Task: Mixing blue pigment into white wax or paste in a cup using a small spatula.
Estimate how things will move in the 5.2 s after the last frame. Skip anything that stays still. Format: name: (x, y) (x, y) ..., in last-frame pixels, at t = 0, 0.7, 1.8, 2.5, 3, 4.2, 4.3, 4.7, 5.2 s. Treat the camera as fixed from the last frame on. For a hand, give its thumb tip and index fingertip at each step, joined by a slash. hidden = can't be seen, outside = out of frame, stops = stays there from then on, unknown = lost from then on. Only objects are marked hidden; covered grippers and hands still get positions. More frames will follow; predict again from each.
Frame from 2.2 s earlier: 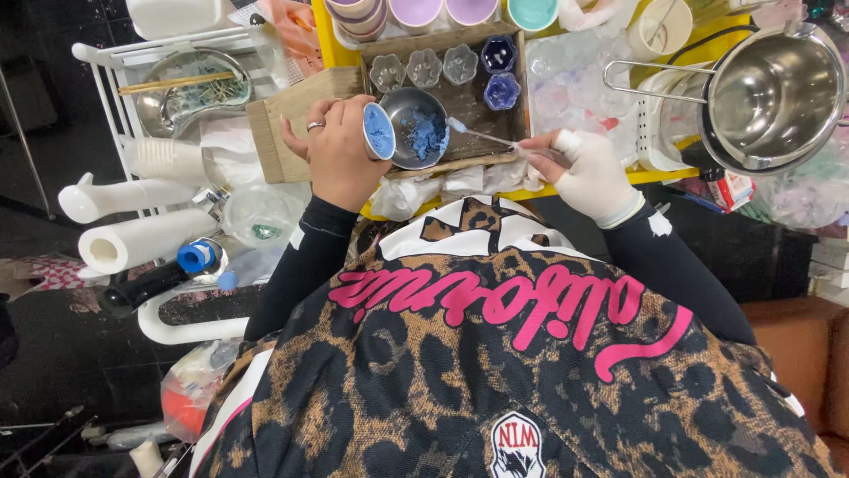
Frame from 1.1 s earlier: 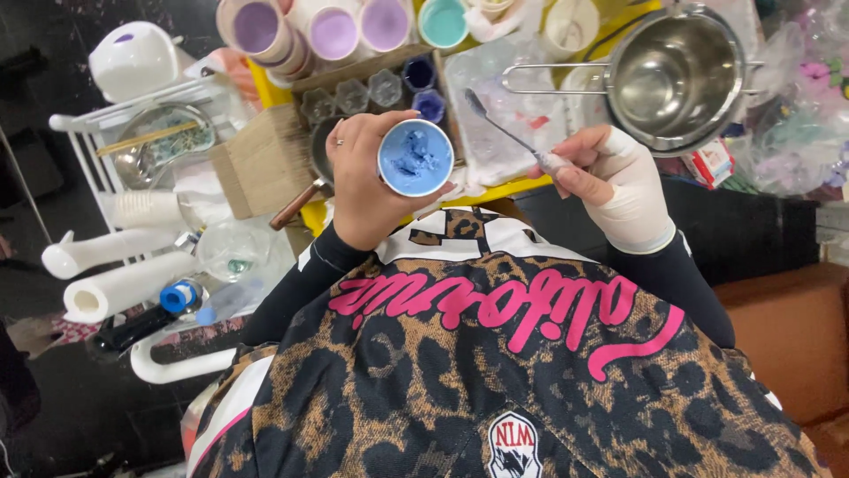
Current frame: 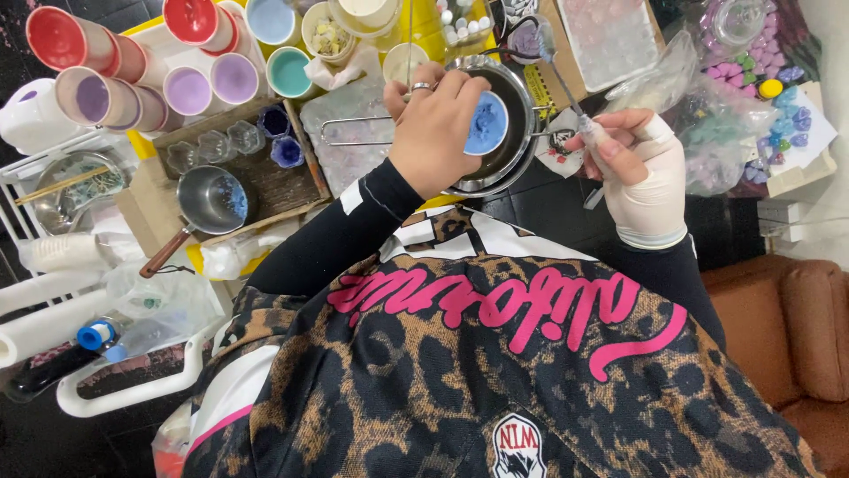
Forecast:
paper cup of blue wax: (483, 123) (476, 132) (489, 120) (489, 120) (489, 120) (489, 106) stops
small metal spatula with white handle: (577, 109) (567, 110) (531, 126) (565, 107) (578, 134) (524, 122) (525, 121) (532, 120) (529, 133)
left hand: (469, 157)/(482, 90) (476, 172)/(468, 106) (354, 142)/(387, 136) (341, 122)/(417, 131) (388, 156)/(426, 147) (470, 141)/(489, 91) (468, 138)/(497, 82) (471, 134)/(488, 83) (463, 142)/(507, 81)
right hand: (605, 140)/(603, 124) (598, 134)/(592, 118) (559, 143)/(555, 127) (591, 132)/(630, 118) (595, 147)/(625, 140) (549, 149)/(549, 151) (549, 151)/(552, 151) (547, 147)/(557, 150) (527, 140)/(530, 135)

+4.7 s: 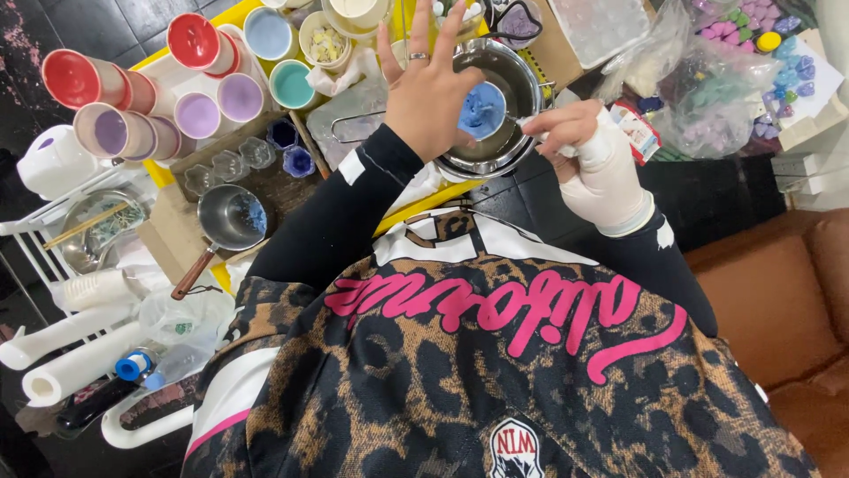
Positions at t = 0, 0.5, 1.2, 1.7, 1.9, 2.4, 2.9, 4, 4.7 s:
small metal spatula with white handle: (523, 122) (521, 136) (515, 138) (505, 115) (512, 99) (489, 137) (516, 118) (507, 124) (498, 105)
left hand: (466, 139)/(476, 88) (459, 147)/(495, 84) (471, 147)/(479, 97) (469, 148)/(473, 99) (474, 155)/(476, 99) (470, 115)/(474, 104) (475, 150)/(476, 102) stops
right hand: (541, 146)/(550, 149) (520, 142)/(522, 139) (520, 144)/(515, 141) (501, 109)/(505, 113) (511, 90)/(524, 85) (491, 142)/(486, 140) (514, 114)/(525, 114) (499, 118)/(510, 118) (487, 99)/(502, 95)

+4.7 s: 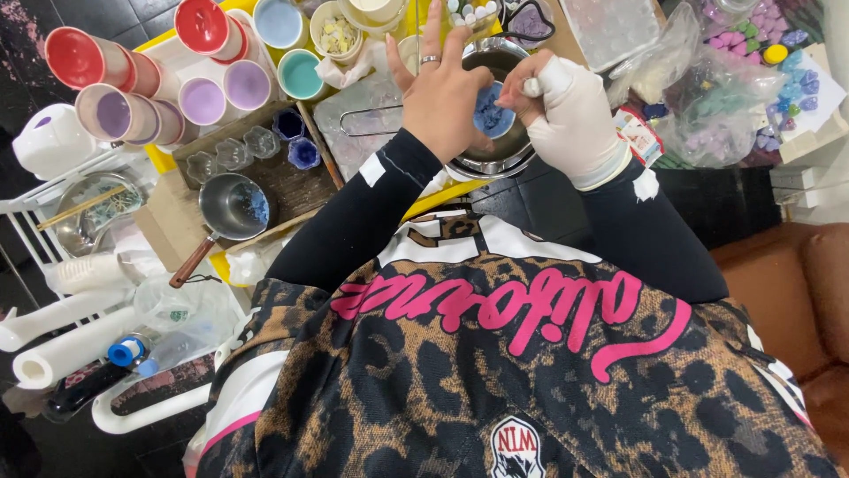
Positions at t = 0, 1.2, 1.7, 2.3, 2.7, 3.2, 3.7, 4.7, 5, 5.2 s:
small metal spatula with white handle: (512, 97) (493, 100) (502, 94) (505, 91) (518, 91) (519, 105) (495, 112) (518, 104) (525, 99) (533, 100)
left hand: (485, 147)/(487, 96) (475, 110)/(480, 94) (481, 143)/(481, 99) (482, 146)/(482, 98) (482, 150)/(485, 97) (483, 148)/(486, 98) (478, 143)/(483, 94) (481, 148)/(485, 97) (478, 151)/(487, 94) (472, 150)/(491, 94)
right hand: (500, 91)/(517, 87) (483, 103)/(489, 94) (490, 95)/(501, 87) (495, 85)/(509, 75) (518, 67)/(537, 68) (515, 94)/(527, 92) (490, 108)/(492, 103) (514, 103)/(523, 94) (525, 107)/(540, 96) (534, 105)/(563, 85)

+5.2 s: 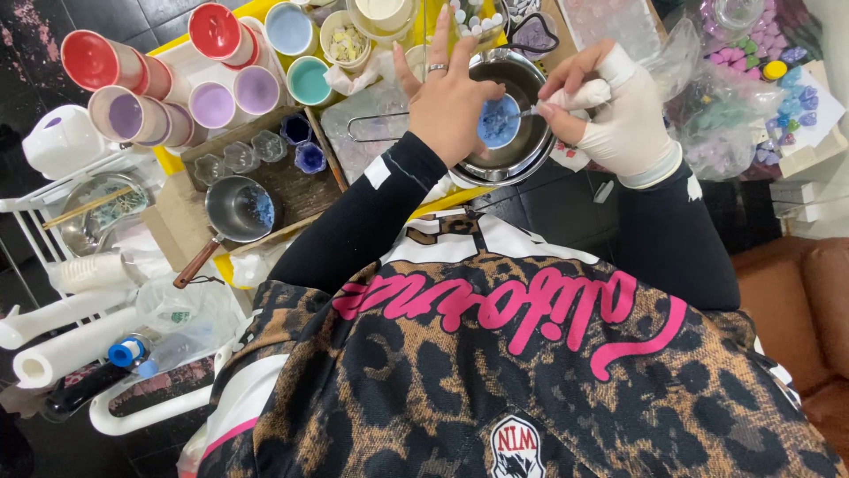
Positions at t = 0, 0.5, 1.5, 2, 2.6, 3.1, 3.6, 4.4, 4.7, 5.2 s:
small metal spatula with white handle: (544, 108) (538, 111) (527, 110) (541, 107) (525, 106) (528, 98) (542, 97) (539, 100) (533, 103) (521, 119)
right hand: (544, 112)/(574, 94) (534, 118)/(555, 103) (519, 114)/(538, 101) (549, 104)/(575, 87) (518, 115)/(533, 102) (516, 100)/(535, 83) (536, 95)/(565, 73) (526, 100)/(555, 85) (517, 105)/(542, 91) (505, 120)/(524, 109)

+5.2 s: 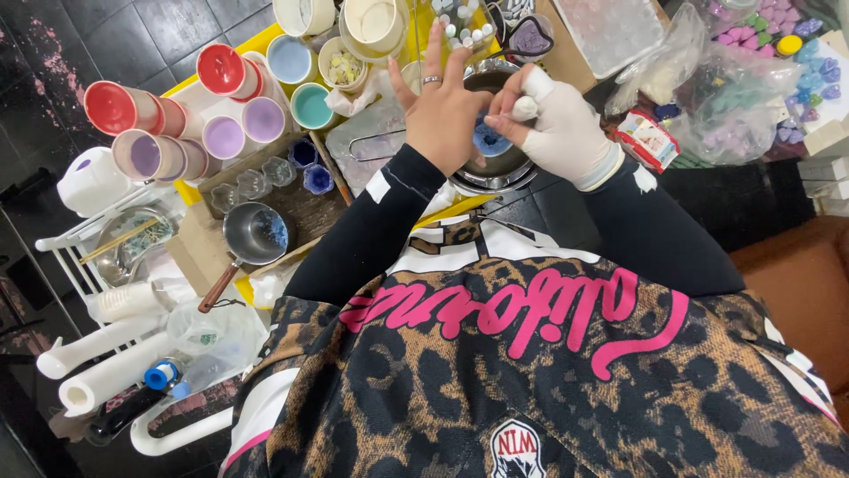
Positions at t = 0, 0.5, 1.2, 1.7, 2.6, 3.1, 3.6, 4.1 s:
small metal spatula with white handle: (508, 118) (519, 129) (524, 120) (514, 132) (539, 103) (526, 133) (534, 138) (524, 141)
left hand: (479, 149)/(492, 115) (481, 156)/(496, 103) (480, 152)/(501, 107) (486, 161)/(498, 103) (491, 158)/(488, 106) (499, 150)/(471, 111) (474, 160)/(494, 105) (478, 166)/(495, 109)
right hand: (492, 121)/(510, 108) (508, 134)/(526, 127) (520, 129)/(533, 117) (513, 138)/(519, 130) (538, 107)/(571, 82) (523, 146)/(542, 137) (535, 144)/(554, 138) (519, 153)/(534, 144)

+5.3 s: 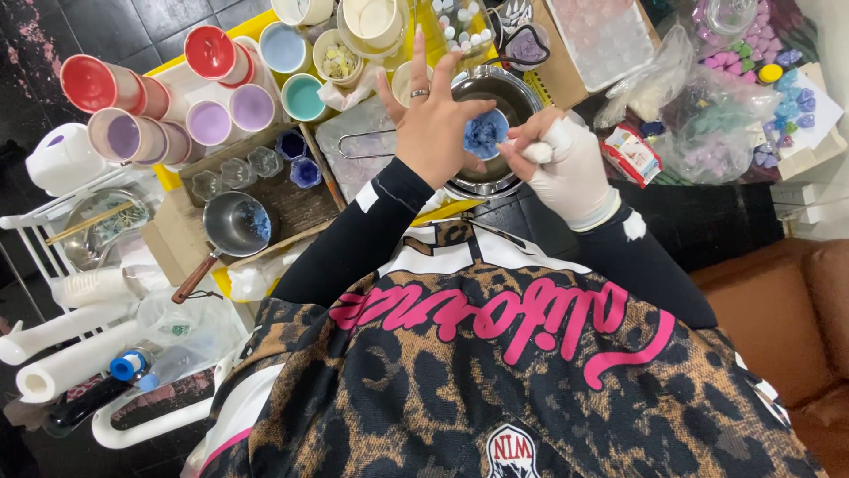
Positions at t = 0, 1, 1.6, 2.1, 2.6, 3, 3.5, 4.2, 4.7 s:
small metal spatula with white handle: (513, 145) (517, 140) (519, 136) (527, 138) (514, 157) (510, 136) (523, 130) (511, 144) (533, 119)
right hand: (503, 150)/(523, 146) (508, 143)/(526, 137) (509, 141)/(533, 128) (523, 149)/(549, 137) (516, 167)/(521, 166) (507, 144)/(519, 140) (518, 137)/(537, 126) (513, 151)/(523, 150) (529, 123)/(560, 110)

